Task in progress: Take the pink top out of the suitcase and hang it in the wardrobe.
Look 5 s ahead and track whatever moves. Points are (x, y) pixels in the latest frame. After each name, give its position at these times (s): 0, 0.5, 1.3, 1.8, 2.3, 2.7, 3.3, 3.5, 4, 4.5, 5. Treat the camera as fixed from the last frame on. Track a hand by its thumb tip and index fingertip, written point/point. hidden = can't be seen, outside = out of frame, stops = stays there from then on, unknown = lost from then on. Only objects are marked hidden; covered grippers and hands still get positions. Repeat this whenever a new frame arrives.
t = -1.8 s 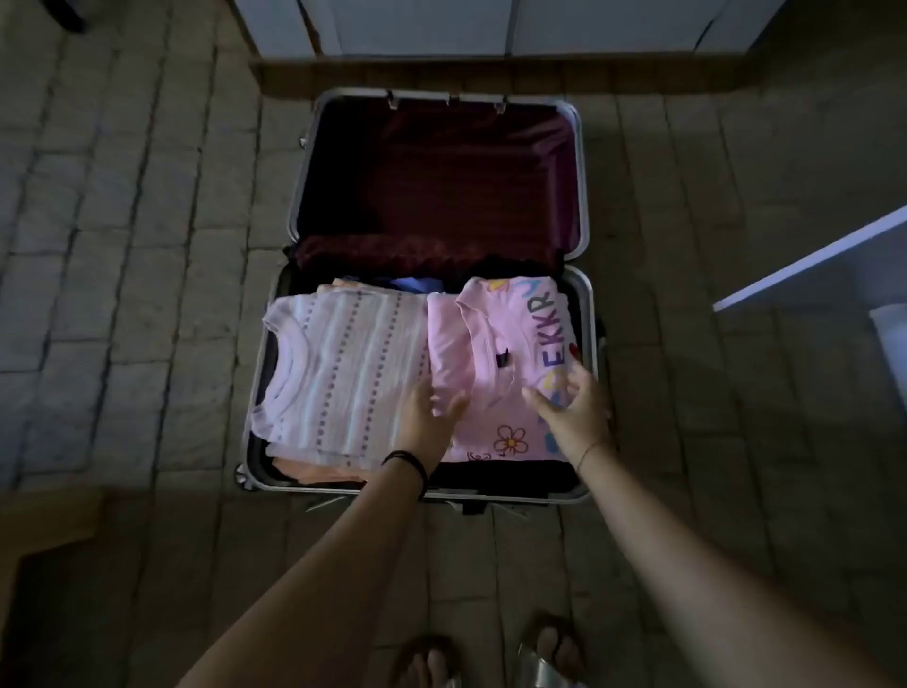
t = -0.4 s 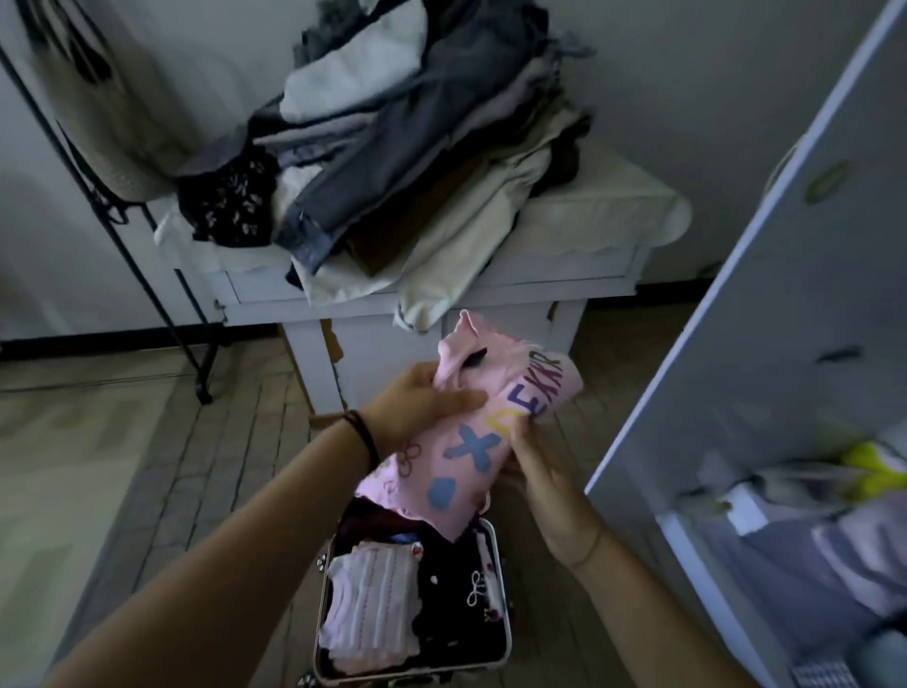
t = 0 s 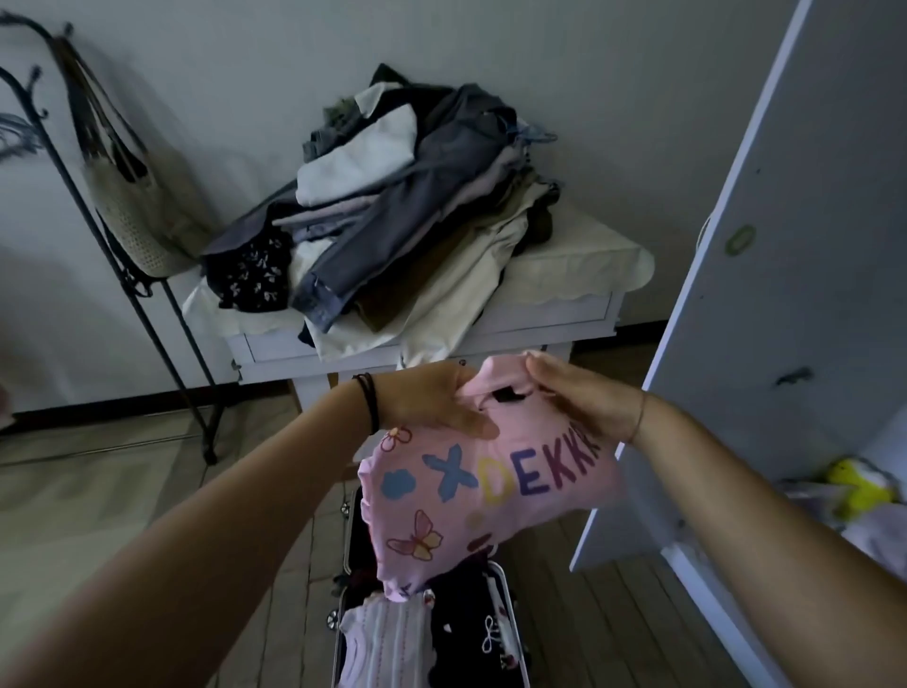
pink top with colorful letters: (482, 475) (544, 456) (675, 463) (867, 461) outside outside outside outside outside outside outside
left hand: (491, 431)/(489, 422) (482, 379)/(472, 370) (668, 291)/(654, 296) (823, 311)/(803, 324) outside outside outside outside outside outside outside
right hand: (516, 361)/(508, 375) (571, 354)/(570, 356) (791, 331)/(823, 341) outside outside outside outside outside outside outside outside

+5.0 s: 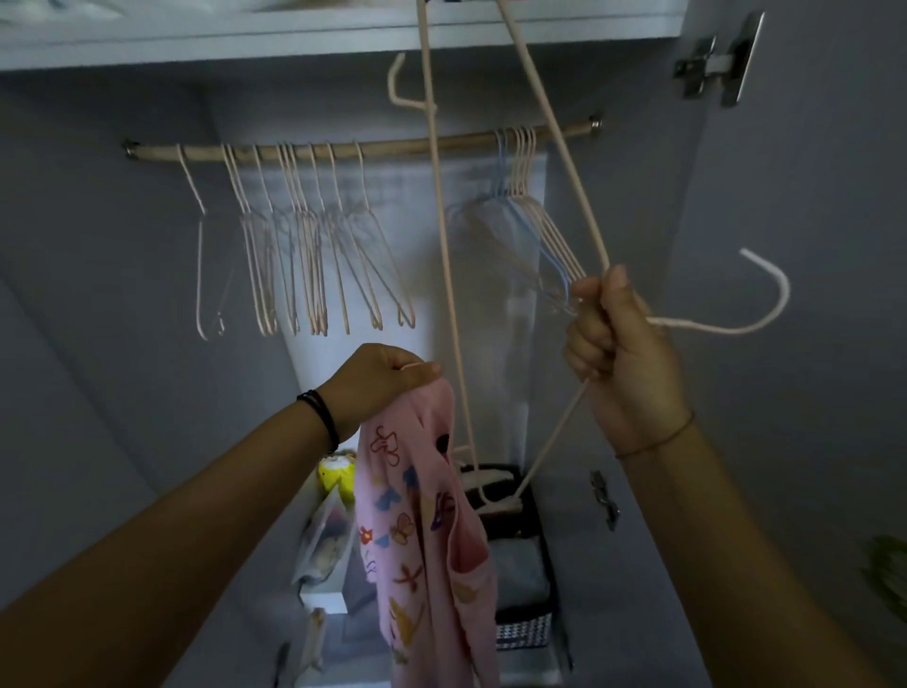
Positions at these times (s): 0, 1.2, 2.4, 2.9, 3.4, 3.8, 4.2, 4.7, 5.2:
pink top with colorful letters: (425, 539) (424, 515) (402, 514) (431, 533) (420, 521) (380, 534) (384, 512) (405, 510) (435, 530)
pale pink hanger: (522, 284) (541, 231) (448, 377) (418, 391) (426, 387) (421, 358) (413, 396) (435, 449) (469, 467)
left hand: (444, 362)/(431, 390) (429, 359)/(427, 382) (320, 386)/(305, 395) (285, 415)/(283, 424) (319, 373)/(338, 379) (363, 353)/(376, 371) (335, 341)/(355, 356) (284, 350)/(302, 359) (316, 345)/(295, 382)
right hand: (615, 271)/(571, 291) (635, 227)/(607, 246) (498, 347)/(490, 377) (466, 351)/(458, 384) (476, 364)/(467, 394) (487, 343)/(464, 367) (480, 387)/(460, 414) (474, 431)/(472, 465) (470, 442)/(480, 469)

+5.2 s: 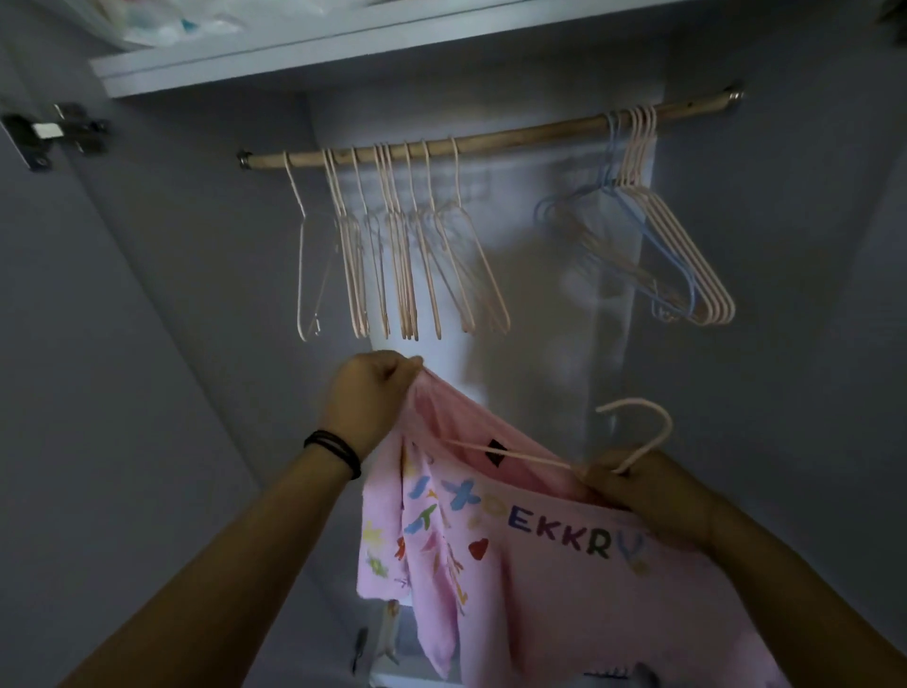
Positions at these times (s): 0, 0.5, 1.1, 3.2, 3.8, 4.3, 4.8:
pink top with colorful letters: (539, 567) (568, 566) (551, 539) (699, 513) (615, 345) (638, 359) (616, 359)
pale pink hanger: (574, 496) (550, 437) (569, 408) (630, 375) (610, 204) (612, 218) (609, 218)
left hand: (412, 353)/(391, 391) (465, 374)/(467, 408) (429, 392)/(445, 399) (741, 390)/(746, 417) (651, 199)/(659, 199) (641, 222)/(625, 223) (575, 239)/(569, 231)
right hand: (575, 468)/(589, 502) (515, 382)/(528, 398) (568, 346)/(571, 362) (786, 450)/(798, 493) (662, 219)/(645, 242) (649, 249)/(636, 261) (602, 265)/(598, 249)

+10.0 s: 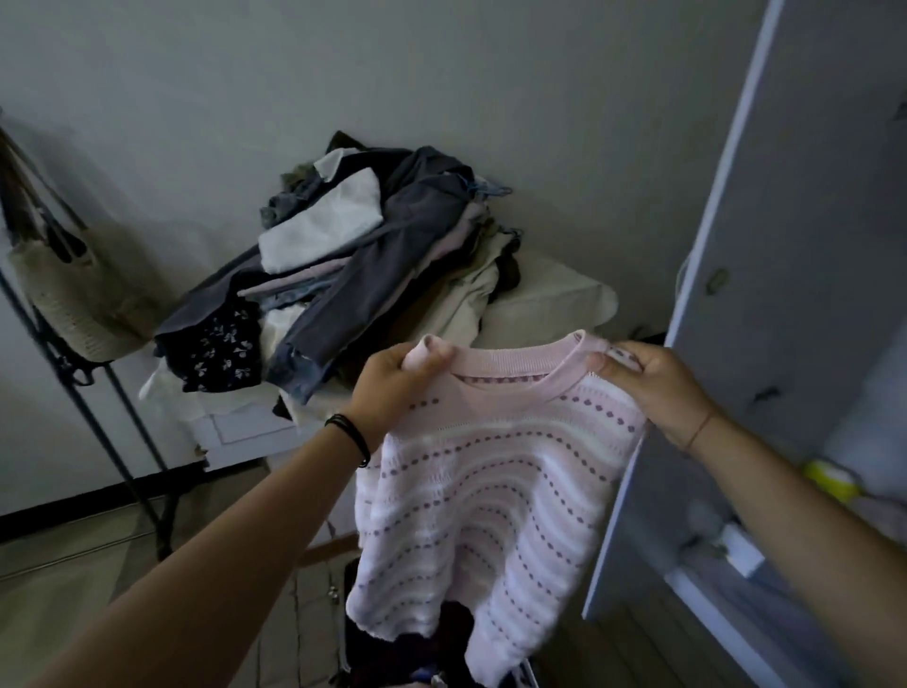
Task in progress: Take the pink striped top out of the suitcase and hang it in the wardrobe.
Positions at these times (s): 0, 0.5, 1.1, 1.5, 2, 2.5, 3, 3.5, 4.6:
pink striped knit top: (496, 489) (751, 495) outside outside outside outside outside outside outside
left hand: (450, 345)/(451, 364) (709, 360)/(699, 377) outside outside outside outside outside outside outside
right hand: (582, 352)/(598, 379) (839, 413)/(872, 418) outside outside outside outside outside outside outside

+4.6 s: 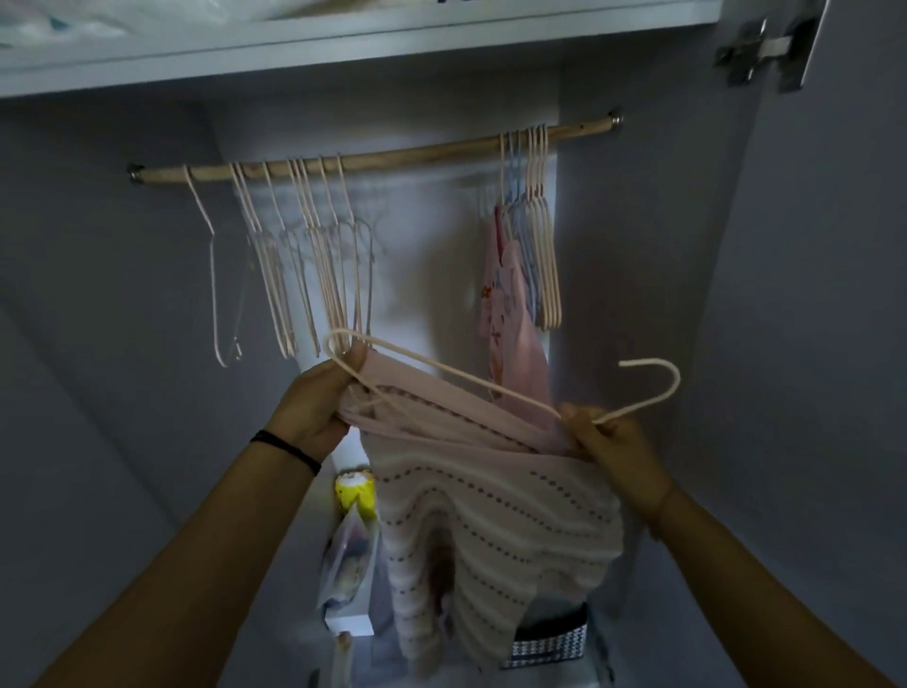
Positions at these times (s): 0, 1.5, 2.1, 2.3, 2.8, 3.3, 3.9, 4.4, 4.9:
pink striped knit top: (489, 504) (479, 497) (444, 466) (433, 469) (446, 471) (541, 494) (530, 453) (489, 333) (506, 334)
pale pink hanger: (517, 433) (456, 402) (399, 380) (398, 378) (436, 392) (485, 400) (476, 351) (469, 225) (490, 224)
left hand: (362, 348)/(383, 354) (355, 399)/(357, 425) (298, 386)/(313, 391) (301, 384)/(314, 388) (329, 389)/(343, 392) (519, 399)/(542, 411) (507, 349)/(514, 358) (510, 217)/(517, 232) (510, 227)/(514, 230)
right hand: (564, 406)/(581, 440) (549, 366)/(553, 385) (606, 349)/(602, 364) (590, 346)/(586, 355) (525, 376)/(525, 391) (564, 403)/(584, 441) (549, 444)/(555, 452) (517, 239)/(521, 269) (509, 244)/(505, 236)

